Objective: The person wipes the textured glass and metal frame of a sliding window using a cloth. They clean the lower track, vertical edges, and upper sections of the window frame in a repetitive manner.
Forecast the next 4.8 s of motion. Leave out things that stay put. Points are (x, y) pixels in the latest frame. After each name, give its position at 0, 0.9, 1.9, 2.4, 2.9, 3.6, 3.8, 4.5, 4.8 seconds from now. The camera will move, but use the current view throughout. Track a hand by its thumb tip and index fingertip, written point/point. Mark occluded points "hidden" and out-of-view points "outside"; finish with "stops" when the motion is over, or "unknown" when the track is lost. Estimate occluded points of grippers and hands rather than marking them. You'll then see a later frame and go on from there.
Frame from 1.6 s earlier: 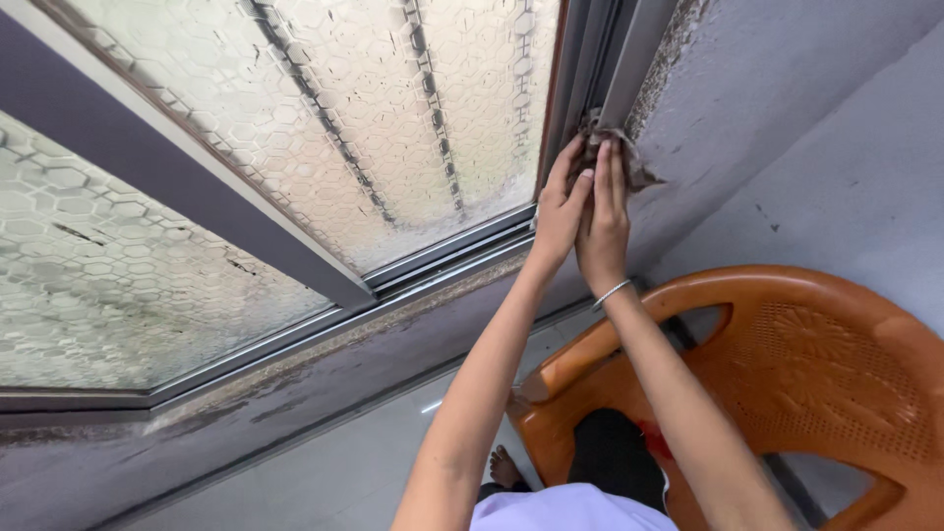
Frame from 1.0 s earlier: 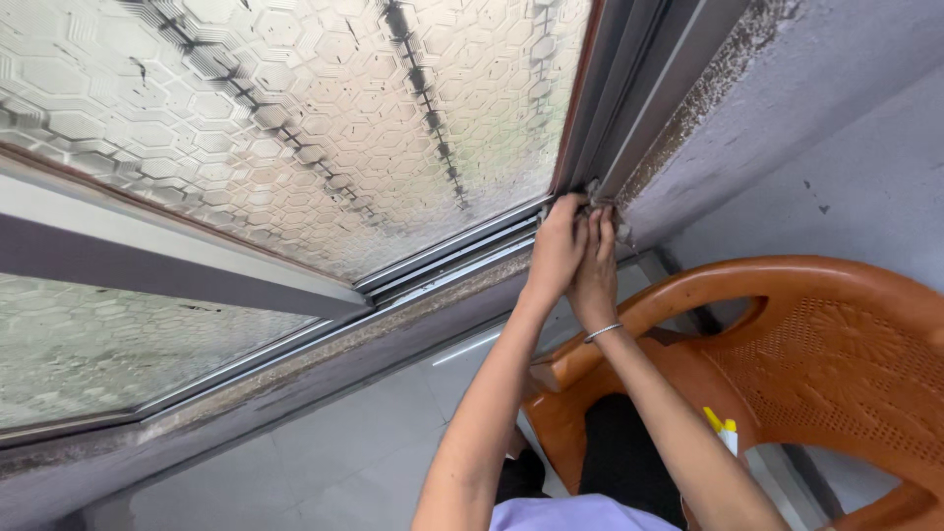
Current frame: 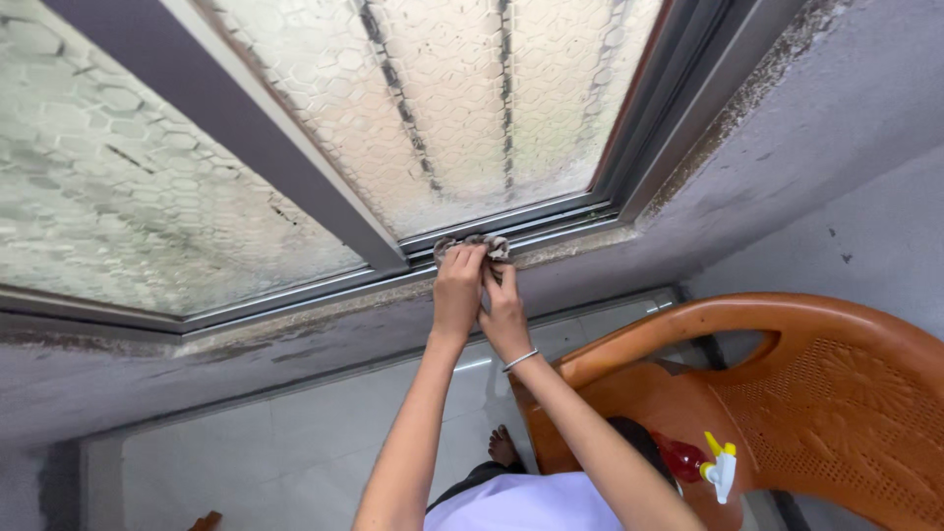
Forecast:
brown patterned cloth: (478, 251) (595, 225) (460, 290) (569, 249) (498, 242) (539, 247) (418, 261) (556, 257) (459, 271)
left hand: (480, 265)/(483, 247) (439, 301)/(447, 262) (442, 305)/(442, 257) (442, 310)/(445, 256) (446, 310)/(438, 253) (431, 311)/(434, 256) (399, 324)/(394, 272) (442, 318)/(446, 263) (444, 322)/(446, 268)
right hand: (473, 297)/(480, 260) (575, 264)/(564, 232) (471, 269)/(458, 258) (592, 241)/(579, 227) (487, 268)/(482, 248) (531, 253)/(516, 230) (408, 280)/(398, 260) (569, 246)/(558, 233) (464, 274)/(449, 260)

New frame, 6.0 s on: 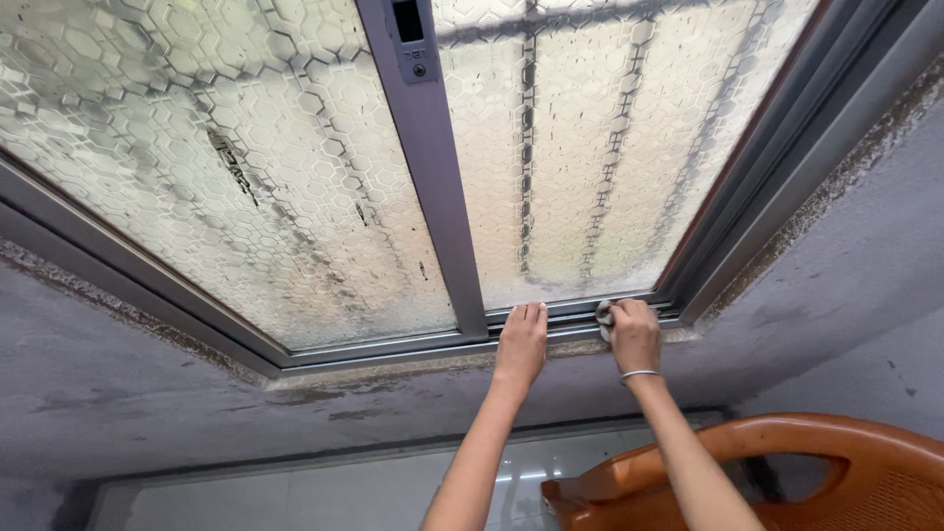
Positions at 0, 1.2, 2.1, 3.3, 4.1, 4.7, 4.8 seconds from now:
brown patterned cloth: (606, 319) (686, 208) (727, 159) (609, 287) (605, 300) (605, 305) (603, 314)
sliding textured glass window panel: (597, 148) (529, 63) (488, 110) (485, 125) stops
left hand: (536, 335)/(539, 305) (632, 198)/(666, 129) (636, 224)/(617, 168) (596, 232)/(628, 140) (588, 251)/(610, 186) (583, 279)/(598, 229) (582, 280)/(597, 231)
right hand: (617, 319)/(612, 311) (718, 176)/(751, 151) (778, 150)/(769, 134) (648, 223)/(611, 222) (640, 240)/(608, 237) (636, 247)/(604, 249) (632, 256)/(603, 254)

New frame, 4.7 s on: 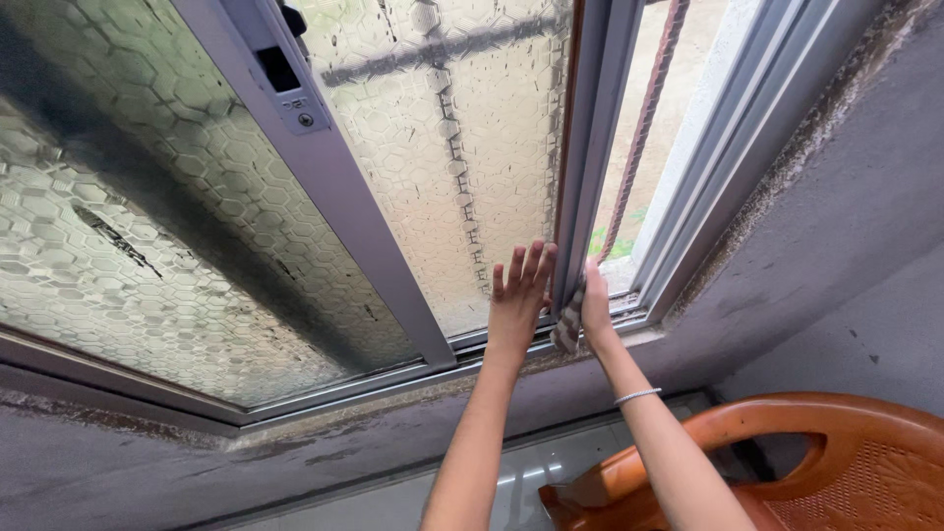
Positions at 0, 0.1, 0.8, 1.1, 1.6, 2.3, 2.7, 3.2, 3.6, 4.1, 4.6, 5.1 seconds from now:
brown patterned cloth: (569, 322) (568, 331) (562, 336) (574, 294) (563, 341) (581, 258) (591, 183) (580, 249) (586, 212) (563, 321) (570, 319) (574, 337)
left hand: (545, 296)/(550, 247) (544, 298)/(550, 248) (543, 302)/(546, 265) (545, 299)/(547, 264) (528, 314)/(541, 269) (542, 254)/(562, 198) (542, 246)/(548, 164) (545, 244)/(549, 163) (546, 241)/(551, 160) (505, 333)/(531, 284) (538, 335)/(540, 295) (527, 336)/(541, 293)
right hand: (593, 259)/(562, 264) (590, 268)/(562, 269) (585, 280)/(560, 281) (600, 225)/(574, 236) (582, 281)/(560, 281) (614, 170)/(583, 193) (637, 59)/(581, 94) (611, 143)/(567, 175) (626, 101)/(582, 139) (582, 258)/(560, 273) (590, 258)/(569, 265) (587, 281)/(569, 290)

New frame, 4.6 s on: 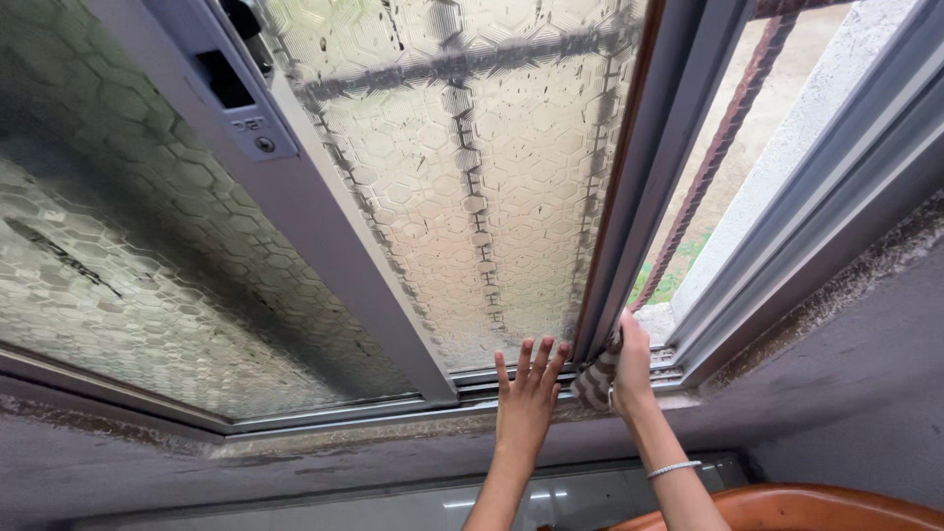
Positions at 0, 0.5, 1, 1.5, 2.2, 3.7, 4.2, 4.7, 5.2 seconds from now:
brown patterned cloth: (596, 378) (598, 394) (596, 381) (591, 396) (647, 408) (625, 167) (684, 261) (645, 246) (695, 49)
left hand: (557, 385)/(564, 345) (544, 386)/(566, 344) (547, 390)/(567, 347) (542, 388)/(565, 347) (602, 419)/(597, 384) (559, 299)/(552, 207) (558, 303)/(549, 210) (494, 316)/(515, 226) (507, 153)/outside
right hand: (628, 310)/(602, 315) (621, 332)/(598, 338) (628, 311)/(603, 322) (619, 334)/(592, 338) (690, 410)/(675, 391) (621, 151)/(651, 69) (731, 243)/(776, 167) (618, 214)/(702, 83) (617, 23)/outside

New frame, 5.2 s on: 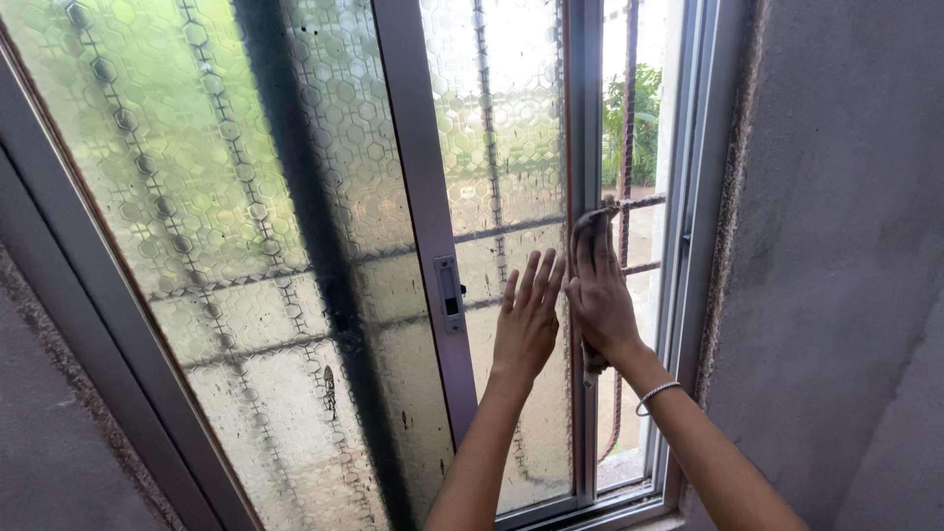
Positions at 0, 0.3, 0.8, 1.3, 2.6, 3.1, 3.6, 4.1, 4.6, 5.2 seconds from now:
brown patterned cloth: (593, 280) (588, 297) (586, 235) (584, 67) outside (533, 22) outside outside outside outside
sliding textured glass window panel: (450, 258) (450, 258) (450, 258) (450, 258) (450, 258) (450, 258) (450, 258) (450, 258) (507, 90) (546, 97)
left hand: (542, 314)/(561, 263) (541, 331)/(550, 277) (589, 297)/(576, 247) (602, 91)/(575, 22) outside (465, 3)/outside outside (498, 5)/outside (561, 6)/outside (525, 34)/outside
right hand: (573, 276)/(590, 226) (601, 289)/(578, 264) (565, 252)/(582, 214) (569, 83)/(566, 49) outside outside outside outside outside outside

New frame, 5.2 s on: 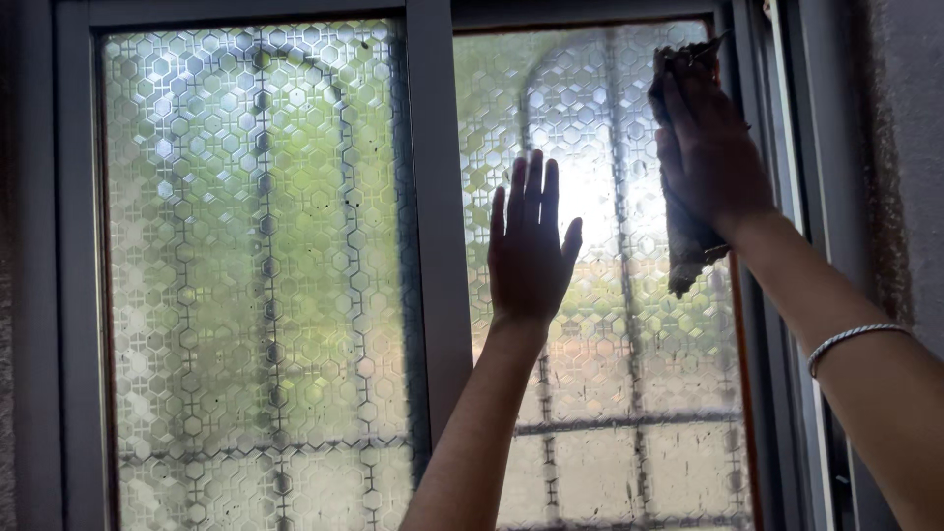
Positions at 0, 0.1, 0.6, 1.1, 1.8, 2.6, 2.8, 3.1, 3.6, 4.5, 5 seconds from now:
brown patterned cloth: (690, 165) (702, 155) (693, 225) (549, 243) (684, 267) (555, 361) (564, 374) (541, 417) (621, 415) outside outside
sliding textured glass window panel: (587, 288) (594, 283) (587, 311) (587, 311) (587, 311) (587, 311) (587, 311) (587, 311) (587, 311) (606, 501) (607, 521)
left hand: (577, 217)/(547, 160) (576, 223)/(546, 167) (564, 238)/(542, 183) (517, 245)/(508, 196) (549, 269)/(522, 216) (574, 412)/(541, 362) (580, 452)/(541, 393) (580, 500)/(558, 433) outside/(556, 450) outside outside
right hand: (663, 132)/(672, 77) (669, 127)/(679, 69) (645, 184)/(654, 127) (486, 224)/(464, 160) (647, 225)/(646, 163) (494, 371)/(451, 335) (537, 345)/(471, 340) (479, 396)/(454, 340) (626, 401)/(577, 352) outside outside

